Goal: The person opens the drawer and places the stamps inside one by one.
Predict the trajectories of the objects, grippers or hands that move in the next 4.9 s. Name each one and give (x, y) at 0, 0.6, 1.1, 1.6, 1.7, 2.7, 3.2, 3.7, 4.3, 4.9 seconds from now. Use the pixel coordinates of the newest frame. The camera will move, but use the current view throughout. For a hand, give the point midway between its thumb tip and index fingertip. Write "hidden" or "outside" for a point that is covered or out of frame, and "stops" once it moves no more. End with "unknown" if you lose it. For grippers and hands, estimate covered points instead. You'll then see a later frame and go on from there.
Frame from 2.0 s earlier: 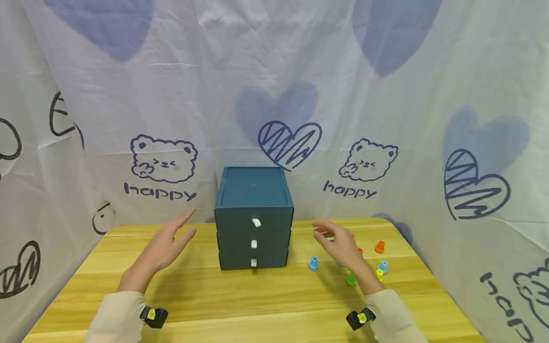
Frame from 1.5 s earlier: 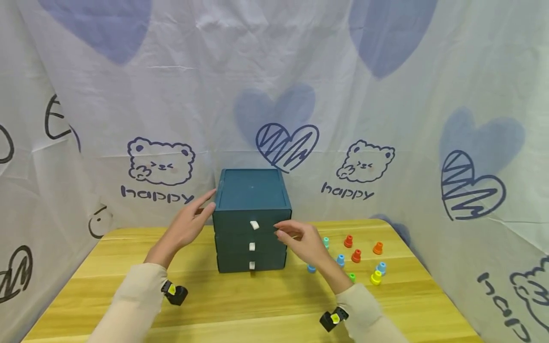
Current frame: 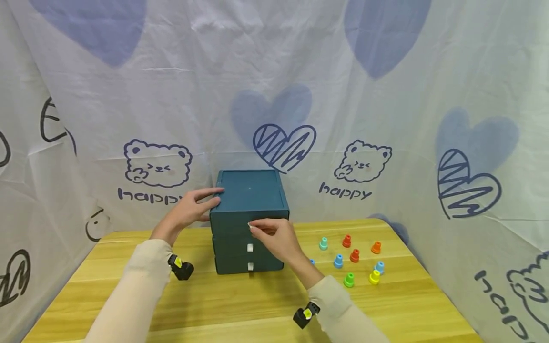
teal drawer with white pull tab: (246, 221) (249, 229) (250, 237) (251, 244) stops
right hand: (249, 224) (250, 235) (249, 251) (252, 262) (253, 265) (294, 240) (312, 235) (307, 249) (309, 256) (307, 260)

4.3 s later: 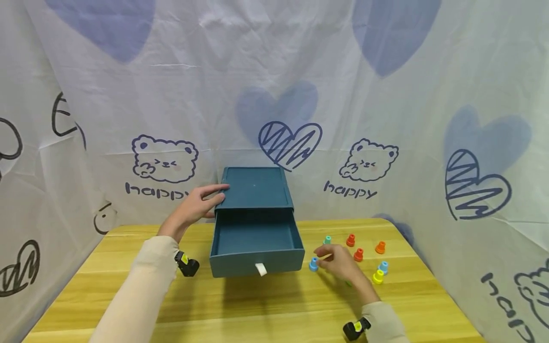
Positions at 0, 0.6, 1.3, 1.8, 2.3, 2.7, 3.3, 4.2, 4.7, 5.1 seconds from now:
small blue stamp: (314, 265) (313, 265) (310, 258) (312, 247) (316, 238) (318, 235) (310, 218) (280, 217) (264, 222) (249, 226)
right hand: (312, 254) (310, 258) (308, 251) (309, 241) (312, 234) (315, 229) (307, 215) (278, 212) (261, 218) (247, 221)

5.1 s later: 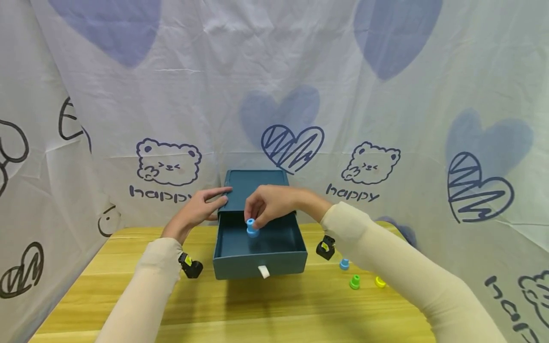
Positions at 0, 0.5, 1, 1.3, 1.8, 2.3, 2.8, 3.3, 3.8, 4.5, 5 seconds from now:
small blue stamp: (252, 228) (238, 238) (233, 246) (228, 252) stops
right hand: (250, 224) (237, 234) (232, 240) (232, 240) (247, 230) (278, 222) (307, 221) (327, 232) (341, 249) (346, 268) (349, 274)

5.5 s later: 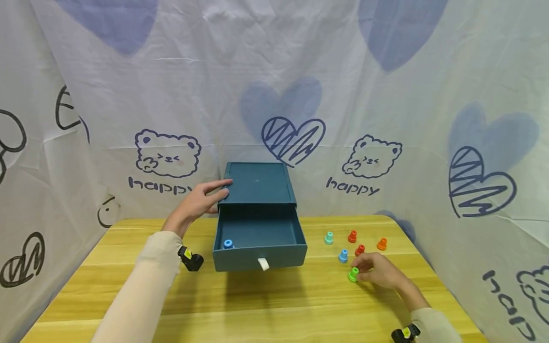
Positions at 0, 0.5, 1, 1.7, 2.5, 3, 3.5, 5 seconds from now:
small green stamp: (353, 274) (352, 272) (347, 260) (332, 236) (309, 221) (294, 217) (282, 217) (248, 224)
right hand: (347, 269) (347, 266) (343, 254) (329, 232) (307, 218) (292, 214) (280, 214) (247, 220)

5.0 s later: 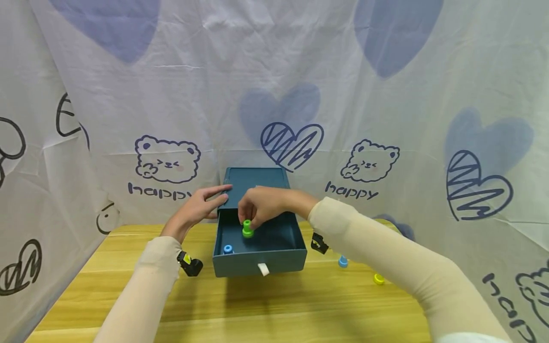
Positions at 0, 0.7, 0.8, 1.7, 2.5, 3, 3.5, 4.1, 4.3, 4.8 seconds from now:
right hand: (246, 224) (246, 224) (248, 222) (310, 216) (338, 248) (340, 251) (338, 256) (335, 256) stops

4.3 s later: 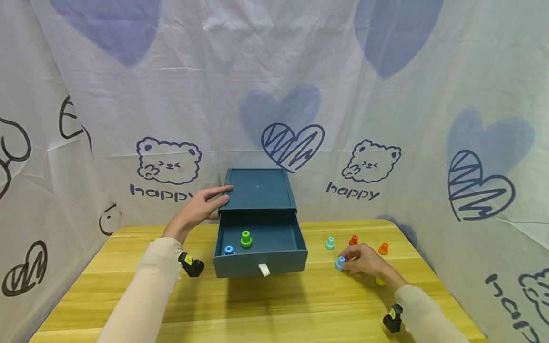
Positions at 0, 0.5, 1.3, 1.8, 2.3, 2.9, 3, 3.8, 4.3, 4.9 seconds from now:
small blue stamp: (341, 263) (339, 259) (334, 237) (328, 225) (316, 219) (298, 218) (296, 218) (280, 227) (271, 231) (272, 241)
right hand: (334, 259) (333, 255) (330, 234) (323, 224) (313, 218) (296, 216) (294, 217) (278, 223) (270, 227) (270, 221)

